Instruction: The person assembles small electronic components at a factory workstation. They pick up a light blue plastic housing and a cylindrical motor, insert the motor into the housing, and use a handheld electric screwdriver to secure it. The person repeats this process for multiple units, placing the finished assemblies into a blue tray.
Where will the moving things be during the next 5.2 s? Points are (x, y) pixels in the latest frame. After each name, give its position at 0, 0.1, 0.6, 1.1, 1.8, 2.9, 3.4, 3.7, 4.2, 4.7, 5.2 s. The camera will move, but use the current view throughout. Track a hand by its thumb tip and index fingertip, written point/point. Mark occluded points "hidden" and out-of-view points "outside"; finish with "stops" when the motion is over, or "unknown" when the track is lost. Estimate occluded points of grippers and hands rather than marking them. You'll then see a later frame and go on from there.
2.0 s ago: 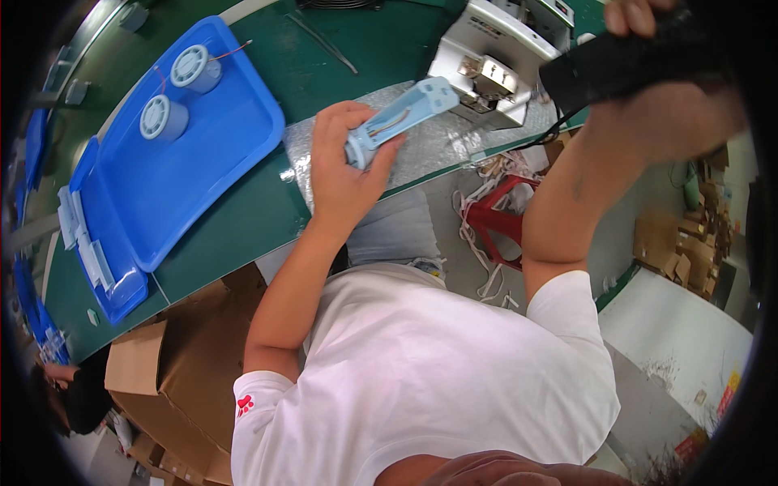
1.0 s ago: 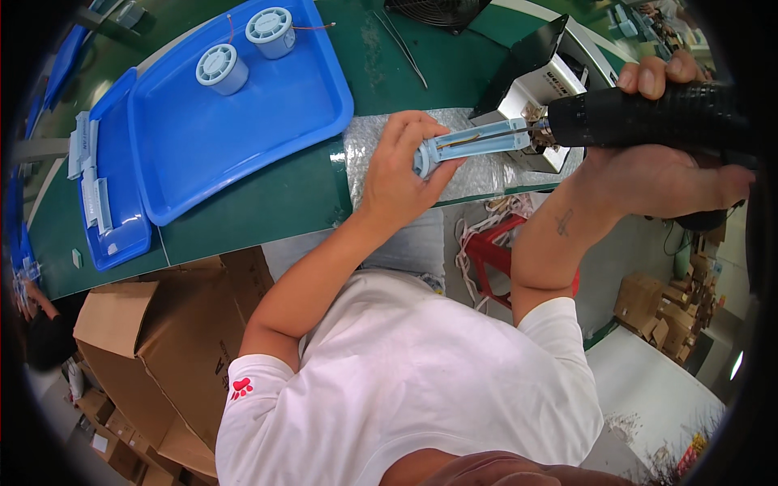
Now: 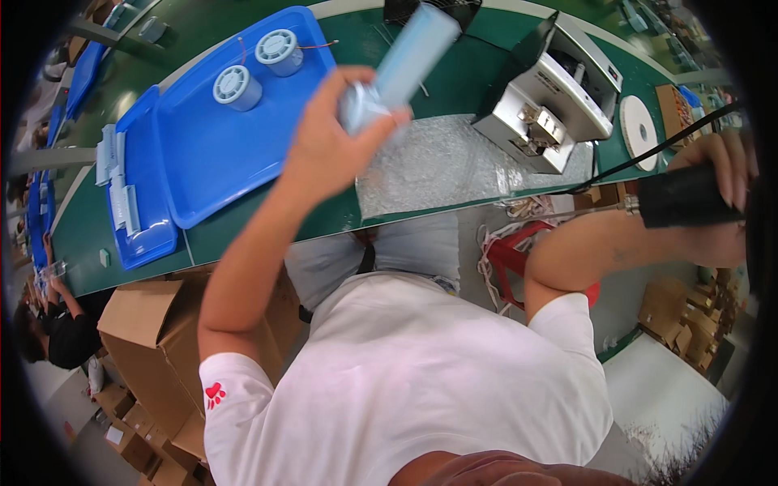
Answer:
light blue assembled motor and housing: (399, 70) (347, 24) outside hidden hidden hidden hidden hidden hidden hidden hidden
black electric screwdriver: (671, 152) (682, 159) (680, 94) (686, 80) stops
light blue cylindrical motor with wire: hidden hidden hidden hidden hidden hidden hidden hidden (169, 271) (220, 248) (276, 212)
long light blue plastic housing: (131, 209) (131, 209) (131, 209) (131, 209) (131, 209) (131, 209) (131, 209) (131, 209) (152, 222) (250, 210) (337, 182)
left hand: (403, 111)/(378, 79) (362, 19)/(340, 1) outside outside outside (224, 63)/(212, 55) outside/(170, 1) unknown

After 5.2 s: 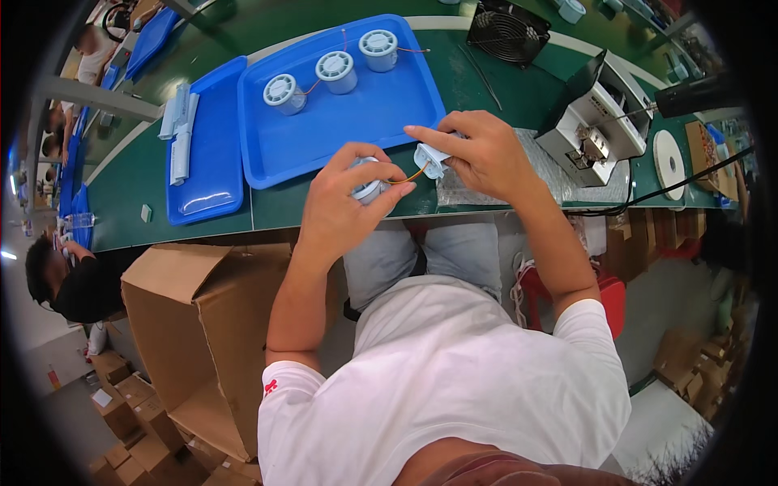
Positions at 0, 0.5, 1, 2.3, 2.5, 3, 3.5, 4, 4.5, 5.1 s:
black electric screwdriver: (695, 96) (695, 96) (695, 96) (695, 96) (695, 96) (695, 96) (695, 96) (711, 147) (674, 122) (619, 87)
light blue cylindrical motor with wire: (367, 180) (399, 199) (398, 178) (404, 170) (408, 171) (424, 178) (448, 161) (465, 159) (470, 158) (475, 162)
long light blue plastic housing: (433, 158) (459, 155) (449, 166) (459, 146) (461, 146) (476, 153) (491, 138) (508, 140) (514, 138) (523, 142)
left hand: (401, 187)/(399, 178) (429, 193)/(426, 185) (434, 196)/(422, 164) (447, 185)/(429, 141) (449, 185)/(432, 143) (456, 185)/(445, 145) (475, 169)/(463, 139) (494, 165)/(482, 142) (499, 163)/(487, 141) (506, 166)/(492, 144)
right hand: (440, 151)/(409, 131) (467, 149)/(432, 130) (460, 163)/(435, 140) (445, 174)/(456, 137) (443, 173)/(457, 136) (456, 176)/(471, 143) (537, 151)/(556, 122) unknown

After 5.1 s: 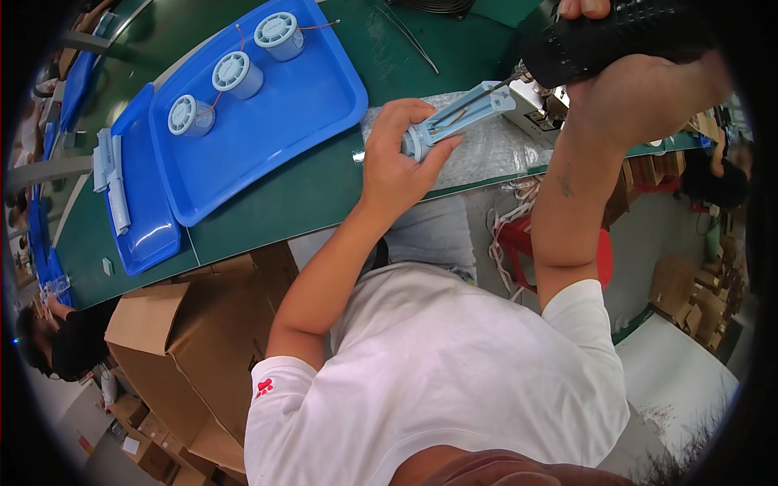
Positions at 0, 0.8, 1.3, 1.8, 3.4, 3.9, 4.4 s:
black electric screwdriver: (608, 39) (584, 56) (632, 75) (667, 94) (686, 91) (684, 98) hidden
long light blue plastic housing: (468, 111) (474, 114) (448, 102) (437, 106) (455, 106) (447, 107) (447, 108)

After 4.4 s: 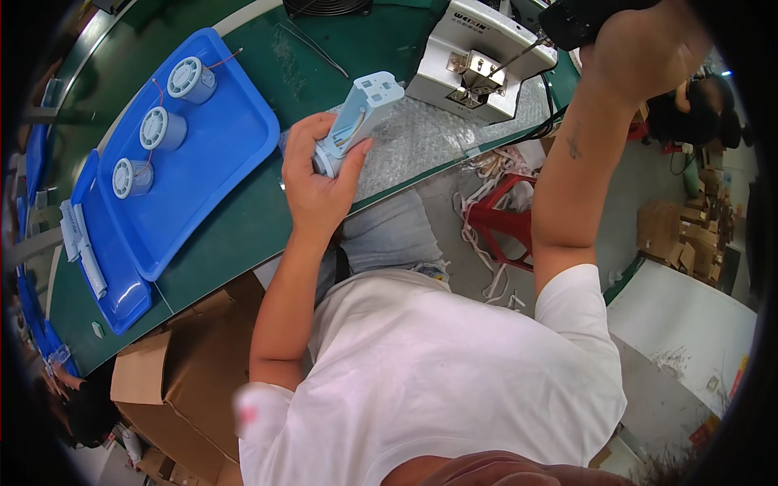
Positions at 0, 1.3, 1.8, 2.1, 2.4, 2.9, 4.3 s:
black electric screwdriver: hidden (597, 16) (600, 12) (600, 12) (605, 18) (603, 19) (609, 53)
long light blue plastic housing: (362, 111) (363, 112) (364, 112) (365, 112) (367, 112) (366, 112) (383, 109)

